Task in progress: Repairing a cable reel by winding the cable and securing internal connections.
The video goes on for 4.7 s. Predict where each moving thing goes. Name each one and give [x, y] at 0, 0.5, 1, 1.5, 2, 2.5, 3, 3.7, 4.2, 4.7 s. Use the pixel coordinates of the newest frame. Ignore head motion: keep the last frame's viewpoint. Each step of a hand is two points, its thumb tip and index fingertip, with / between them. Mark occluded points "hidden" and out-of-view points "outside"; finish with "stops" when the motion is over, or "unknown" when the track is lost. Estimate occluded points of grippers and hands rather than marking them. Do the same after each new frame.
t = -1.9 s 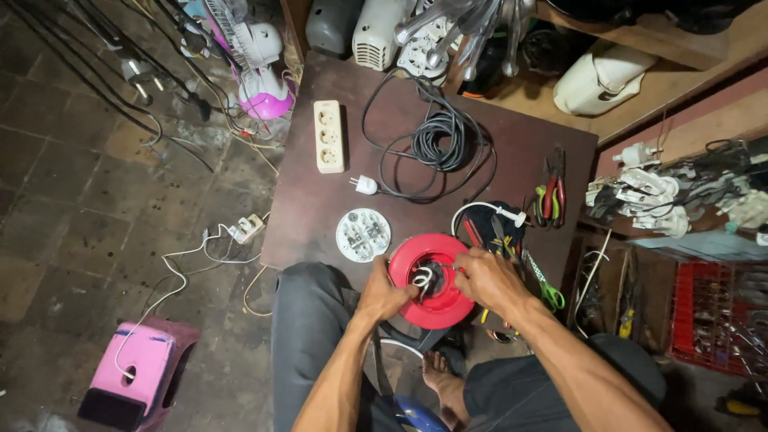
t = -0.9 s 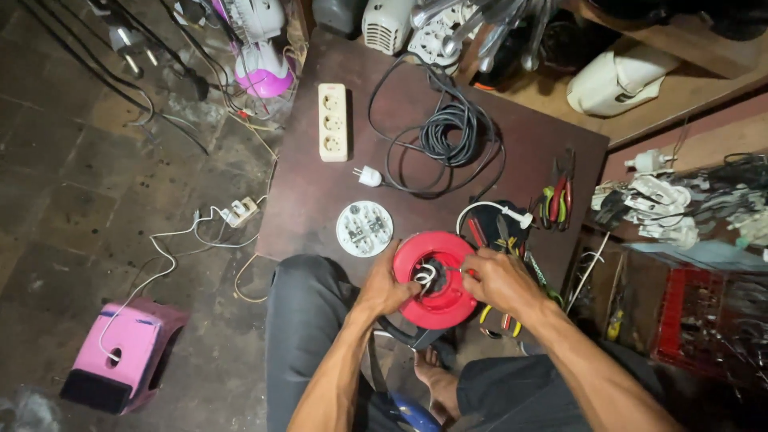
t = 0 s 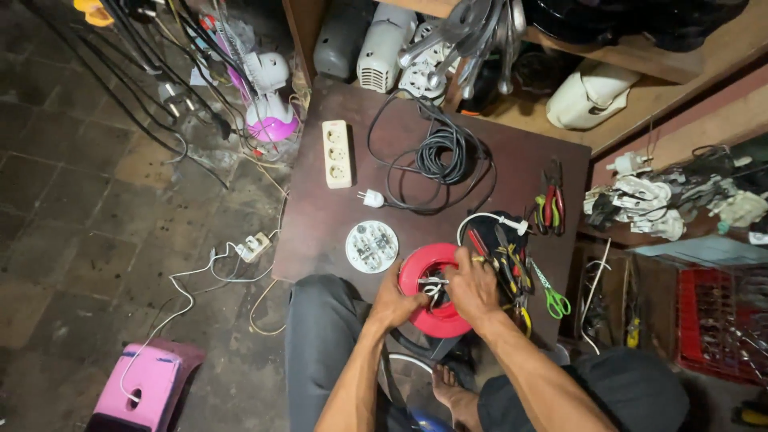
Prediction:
red-handled screwdriver: [442, 281] [436, 285] [435, 287] [436, 287] [437, 288] [464, 267] [484, 273] hidden hidden [449, 278]
right hand: [448, 286]/[452, 277] [443, 277]/[446, 280] [444, 276]/[449, 277] [447, 273]/[447, 276] [448, 275]/[449, 278] [472, 278]/[464, 261] [487, 284]/[482, 271] [452, 285]/[450, 283] stops

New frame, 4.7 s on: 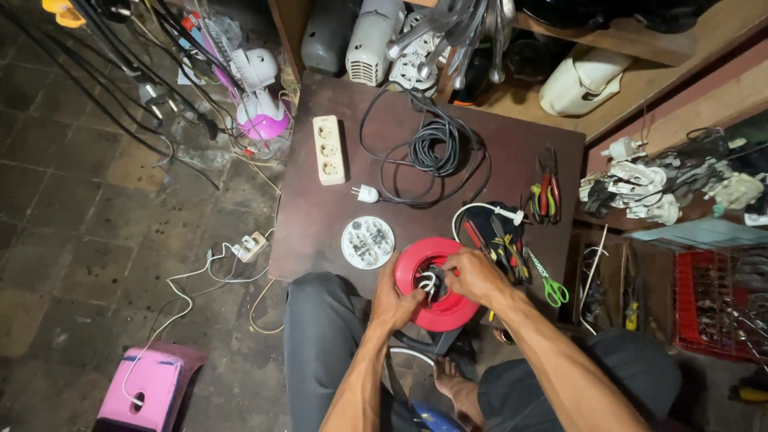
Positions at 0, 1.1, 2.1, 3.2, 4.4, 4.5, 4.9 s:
red cable reel spool: [436, 284] [439, 284] [445, 284] [447, 284] [446, 276] stops
red-handled screwdriver: [445, 270] [452, 286] [459, 289] [451, 291] hidden hidden hidden
right hand: [447, 278]/[445, 275] [454, 289]/[452, 287] [463, 298]/[460, 294] [457, 300]/[457, 302] stops

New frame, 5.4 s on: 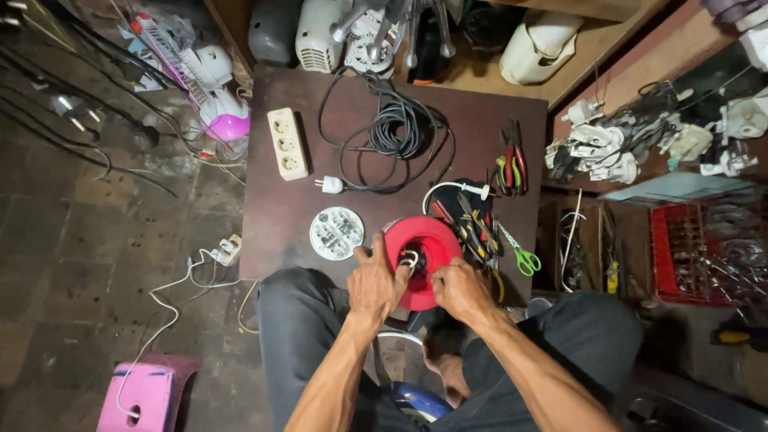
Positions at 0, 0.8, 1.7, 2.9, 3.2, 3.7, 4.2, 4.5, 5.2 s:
red cable reel spool: [421, 262] [421, 257] [418, 258] [422, 258] [414, 261] [414, 262] [409, 265] [406, 264] [411, 268]
black cable reel housing with handle: [410, 320] [409, 316] [411, 317] [411, 319] [406, 321] [407, 322] [407, 322] [429, 285] [437, 281]
red-handled screwdriver: hidden [427, 281] hidden [426, 280] [435, 280] [431, 278] [428, 277] [483, 259] [462, 285]
white reel cable with plug: [450, 184] [450, 184] [450, 184] [450, 184] [450, 184] [450, 184] [450, 184] [439, 183] [434, 185]
left hand: [403, 269]/[379, 236] [401, 266]/[379, 233] [399, 269]/[375, 235] [402, 268]/[377, 235] [395, 273]/[370, 240] [398, 274]/[369, 246] [390, 275]/[365, 253] [391, 283]/[406, 284] [418, 261]/[404, 257]
right hand: [434, 282]/[434, 284] [428, 282]/[428, 284] [425, 286]/[423, 284] [426, 287]/[423, 286] [438, 287]/[434, 283] [434, 283]/[431, 280] [431, 286]/[430, 282] [502, 259]/[492, 247] [428, 301]/[452, 259]

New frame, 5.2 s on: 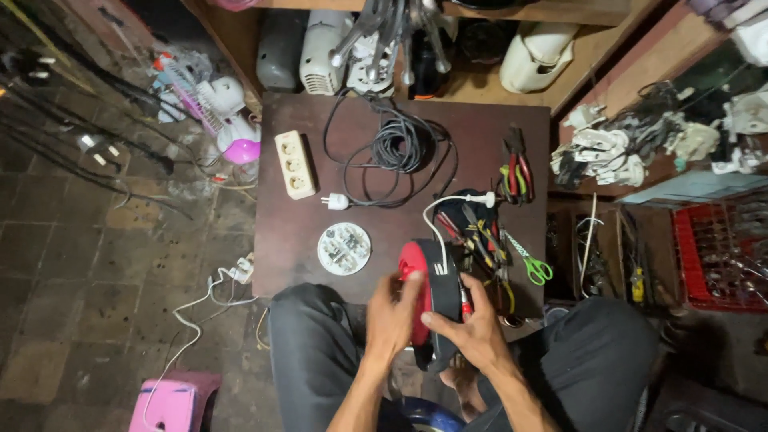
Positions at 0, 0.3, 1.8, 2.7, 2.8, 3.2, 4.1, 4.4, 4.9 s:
red cable reel spool: [414, 288] [415, 292] [426, 256] [436, 284] [436, 284] [435, 283] [422, 285] stops
black cable reel housing with handle: [440, 300] [443, 303] [474, 221] [443, 225] [441, 224] [438, 225] [434, 237] stops
red-handled screwdriver: [466, 304] [469, 302] [452, 232] [457, 231] [452, 231] [440, 229] [438, 298] [436, 307] [433, 306]
white reel cable with plug: [437, 205] [439, 206] [446, 197] [427, 203] [426, 202] [426, 203] [422, 212] [425, 212] [433, 209]
left hand: [419, 281]/[407, 277] [431, 280]/[429, 283] [430, 198]/[428, 227] [369, 287]/[368, 272] [373, 289]/[372, 263] [422, 275]/[418, 237] [403, 273]/[393, 244] stops
right hand: [431, 320]/[456, 277] [434, 328]/[449, 282] [457, 257]/[454, 228] [458, 265]/[461, 242] [458, 261]/[457, 240] [448, 258]/[443, 241] [443, 310]/[443, 295] [437, 314]/[434, 302] [438, 316]/[434, 304]

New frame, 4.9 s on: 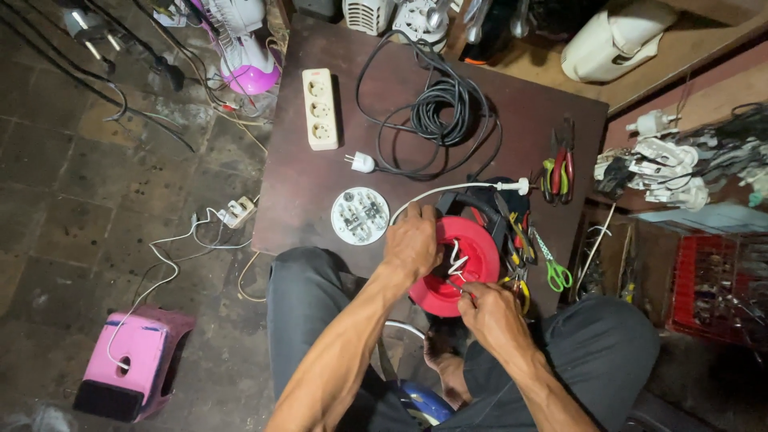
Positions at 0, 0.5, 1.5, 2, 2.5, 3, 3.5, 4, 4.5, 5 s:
red-handled screwdriver: [462, 289] [464, 295] [460, 286] [458, 287] [462, 287] [467, 286] [472, 286] [472, 277] stops
right hand: [466, 301]/[462, 287] [459, 298]/[458, 292] [456, 295]/[453, 294] [460, 294]/[455, 295] [463, 306]/[455, 299] [477, 296]/[458, 302] [472, 296]/[466, 290] [473, 289]/[472, 278] [471, 286]/[470, 286] [471, 286]/[469, 286]

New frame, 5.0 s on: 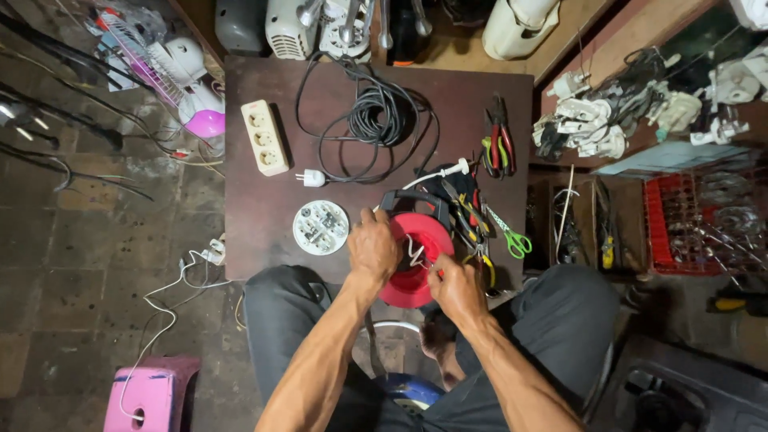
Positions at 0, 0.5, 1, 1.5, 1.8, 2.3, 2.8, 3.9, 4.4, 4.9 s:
red cable reel spool: [415, 258] [416, 259] [417, 258] [416, 258] [416, 258] [413, 258] [424, 254] [429, 244] [448, 219] [469, 234]
black cable reel housing with handle: [418, 206] [418, 207] [419, 208] [419, 207] [417, 207] [413, 204] [410, 205] [395, 236] [409, 239] [397, 240]
red-handled screwdriver: [433, 268] [434, 273] [432, 270] [432, 268] [431, 268] [438, 247] [392, 253] [430, 253] [474, 237] [516, 256]
white reel cable with plug: [433, 175] [433, 175] [433, 175] [433, 175] [433, 175] [433, 175] [433, 175] [433, 175] [414, 242] [401, 249]
left hand: [390, 242]/[382, 227] [386, 244]/[380, 227] [389, 247]/[381, 228] [395, 245]/[383, 229] [396, 248]/[382, 230] [397, 242]/[377, 227] [385, 200]/[381, 238] [391, 228]/[387, 243] [383, 226]/[380, 227] [403, 256]/[378, 236]
right hand: [433, 275]/[433, 276] [430, 278]/[430, 279] [433, 275]/[431, 277] [432, 271]/[433, 273] [431, 269]/[433, 270] [434, 263]/[440, 250] [374, 273]/[394, 265] [400, 273]/[413, 263] [437, 254]/[447, 236] [491, 279]/[484, 253]

